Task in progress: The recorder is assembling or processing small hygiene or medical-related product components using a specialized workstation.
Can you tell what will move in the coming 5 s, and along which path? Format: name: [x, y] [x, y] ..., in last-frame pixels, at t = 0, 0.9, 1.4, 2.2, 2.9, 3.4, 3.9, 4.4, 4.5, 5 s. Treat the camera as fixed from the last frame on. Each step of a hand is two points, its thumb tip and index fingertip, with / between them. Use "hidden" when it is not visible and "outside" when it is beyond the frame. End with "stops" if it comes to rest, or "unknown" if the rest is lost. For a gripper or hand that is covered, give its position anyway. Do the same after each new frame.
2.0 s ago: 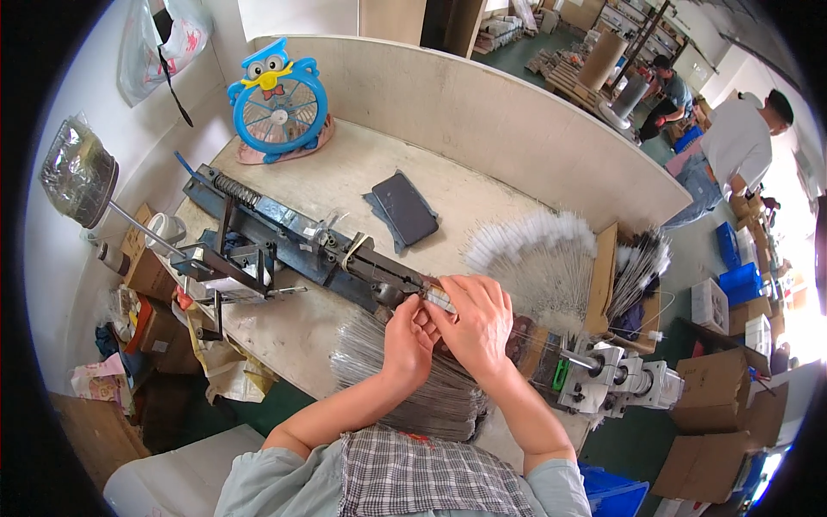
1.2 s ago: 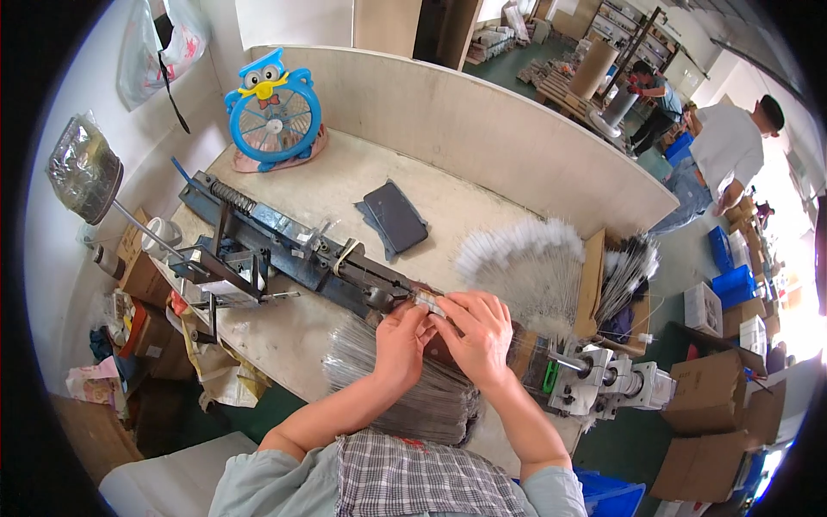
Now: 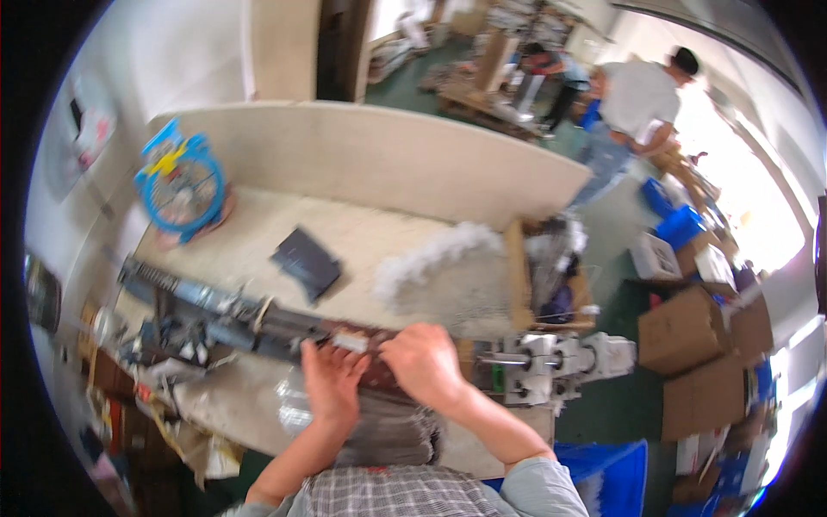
white-wrapped lever handle: hidden [338, 377] [338, 377] [273, 365] [268, 360] [268, 360] [274, 364] [335, 374] [335, 376] [327, 373]
thin folded metal wire: hidden hidden hidden [418, 404] [451, 324] hidden hidden hidden hidden hidden
left hand: [302, 341]/[340, 337] [179, 390]/[187, 393] [187, 402]/[199, 398] [257, 344]/[282, 361] [433, 339]/[440, 327] [344, 390]/[343, 382] [269, 351]/[290, 351] [341, 369]/[341, 366] [341, 365]/[340, 358] [268, 357]/[269, 359]
right hand: [391, 359]/[390, 353] [405, 407]/[404, 405] [429, 412]/[414, 406] [462, 410]/[456, 404] [477, 337]/[472, 325] [382, 360]/[385, 354] [335, 341]/[339, 339] [353, 339]/[349, 330] [369, 355]/[363, 340] [364, 361]/[363, 351]

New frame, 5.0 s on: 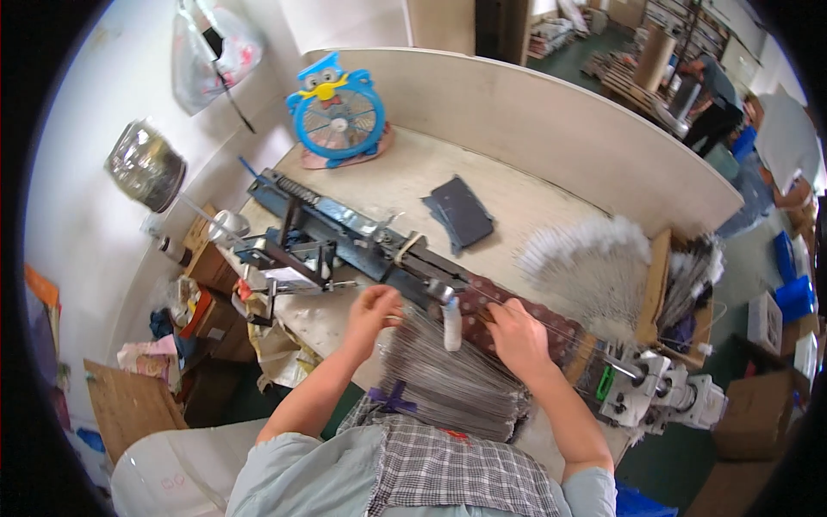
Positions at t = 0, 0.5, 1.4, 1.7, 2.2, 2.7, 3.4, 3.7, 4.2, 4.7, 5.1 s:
small yellow bristle tool: [483, 325] [483, 342] [524, 332] [492, 285] [499, 304] [495, 306] [494, 302] [495, 303] [497, 304] hidden hidden
left hand: [394, 292]/[393, 294] [330, 291]/[335, 294] [492, 308]/[497, 311] [482, 301]/[489, 305] [476, 298]/[490, 312] [474, 299]/[488, 311] [452, 291]/[480, 296] [465, 295]/[481, 295] [481, 300]/[483, 296] [473, 299]/[479, 293] [469, 297]/[479, 298]
right hand: [490, 322]/[492, 313] [494, 346]/[495, 335] [534, 336]/[537, 323] [501, 294]/[504, 290] [501, 296]/[501, 294] [496, 296]/[496, 295] [483, 306]/[490, 284] [491, 309]/[492, 291] [496, 317]/[499, 295] [494, 313]/[495, 297] [489, 308]/[491, 290]

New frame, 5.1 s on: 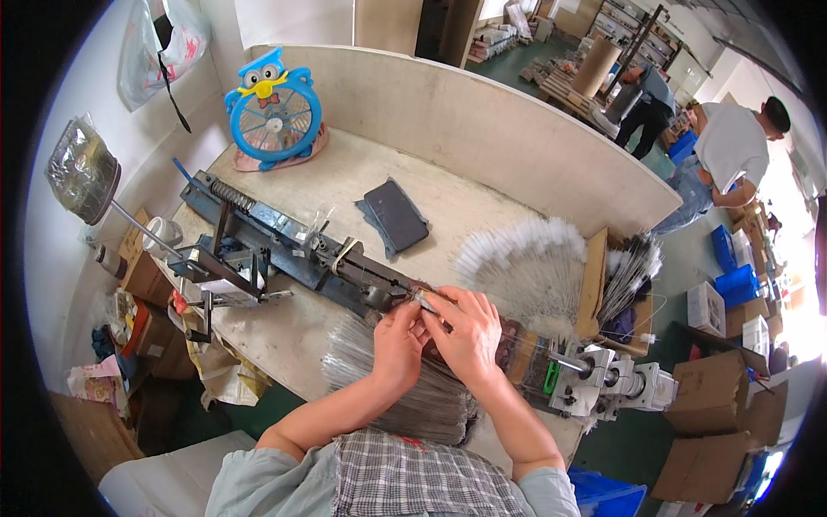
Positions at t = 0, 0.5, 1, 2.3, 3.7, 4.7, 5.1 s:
wire brush with white bristles: [424, 300] [419, 299] [426, 303] [423, 307] [450, 306] stops
left hand: [409, 303]/[419, 303] [406, 301]/[418, 300] [410, 301]/[421, 301] [419, 308]/[422, 302] [395, 298]/[419, 297] [295, 324]/[303, 324] [415, 316]/[424, 329]
right hand: [430, 313]/[431, 295] [430, 313]/[431, 295] [436, 314]/[442, 292] [435, 318]/[438, 304] [462, 327]/[466, 309] [480, 389]/[476, 382] [479, 386]/[474, 369]

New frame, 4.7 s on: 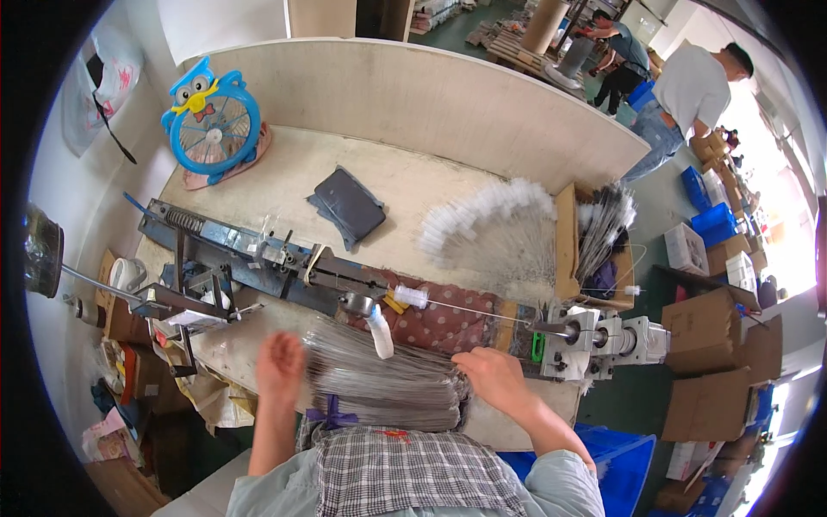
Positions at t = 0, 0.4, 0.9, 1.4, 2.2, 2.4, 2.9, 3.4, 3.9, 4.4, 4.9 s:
white-wrapped lever handle: [380, 331] [372, 325] [316, 313] [316, 313] [316, 313] [316, 313] [362, 328] [282, 302] [369, 322] [359, 319] [366, 323]
wire brush with white bristles: [412, 297] [412, 297] [432, 348] hidden hidden hidden hidden hidden hidden hidden hidden
thin folded metal wire: hidden [433, 355] [539, 247] [501, 287] hidden hidden hidden hidden hidden hidden hidden
left hand: [269, 338]/[277, 335] [378, 311]/[390, 323] [404, 343]/[419, 359] [489, 291]/[494, 283] [367, 349]/[372, 340] [331, 332]/[338, 329] [331, 293]/[356, 307] [272, 284]/[300, 303] [369, 324]/[354, 337] [375, 326]/[368, 317] [253, 323]/[261, 322]
right hand: [465, 369]/[459, 362] [463, 366]/[454, 350] [578, 305]/[578, 290] [506, 298]/[507, 291] [426, 310]/[428, 302] [379, 290]/[381, 285] [369, 287]/[378, 287] [368, 287]/[376, 283] [371, 286]/[378, 284] [365, 290]/[367, 286] [410, 341]/[402, 331]

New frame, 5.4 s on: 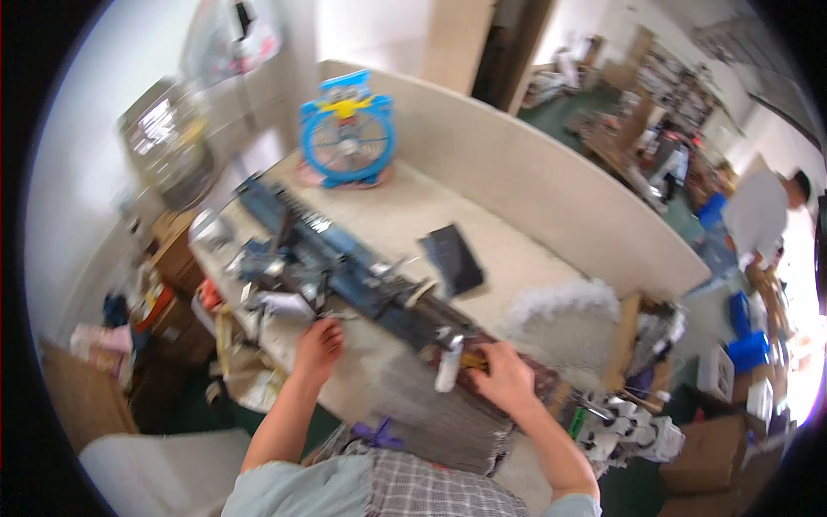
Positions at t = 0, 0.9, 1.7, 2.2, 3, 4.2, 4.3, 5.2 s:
small yellow bristle tool: [474, 362] [518, 363] [509, 346] [491, 342] [490, 351] hidden hidden hidden
wire brush with white bristles: hidden [480, 347] [462, 337] [466, 337] [470, 341] stops
left hand: [324, 319]/[331, 325] [485, 357]/[488, 359] [465, 346]/[469, 351] [469, 343]/[472, 349] [446, 333]/[473, 338] [464, 347]/[471, 347] stops
right hand: [476, 370]/[482, 350] [527, 370]/[526, 359] [516, 351]/[520, 341] [491, 343]/[490, 335] [482, 352]/[488, 338] [488, 361]/[490, 344] stops

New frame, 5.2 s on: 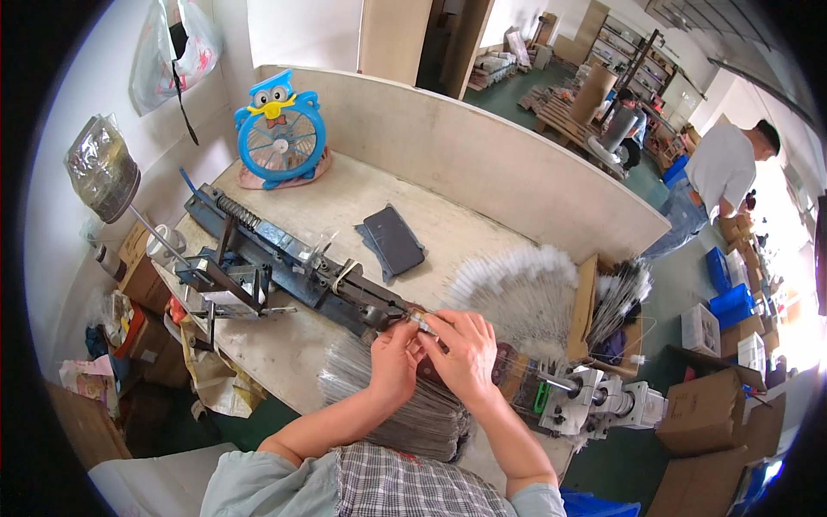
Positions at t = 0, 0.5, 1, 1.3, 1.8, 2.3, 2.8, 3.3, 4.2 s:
left hand: [410, 324]/[415, 322] [411, 324]/[417, 322] [418, 327]/[419, 323] [414, 326]/[416, 324] [412, 325]/[415, 324] [410, 327]/[415, 324] [375, 311]/[407, 316] [315, 325]/[315, 314] [314, 334]/[324, 327]
right hand: [429, 336]/[430, 320] [426, 336]/[428, 316] [433, 338]/[435, 322] [430, 336]/[434, 319] [431, 338]/[434, 320] [437, 343]/[442, 327] [448, 347]/[449, 338] [437, 408]/[437, 392] [443, 401]/[445, 403]

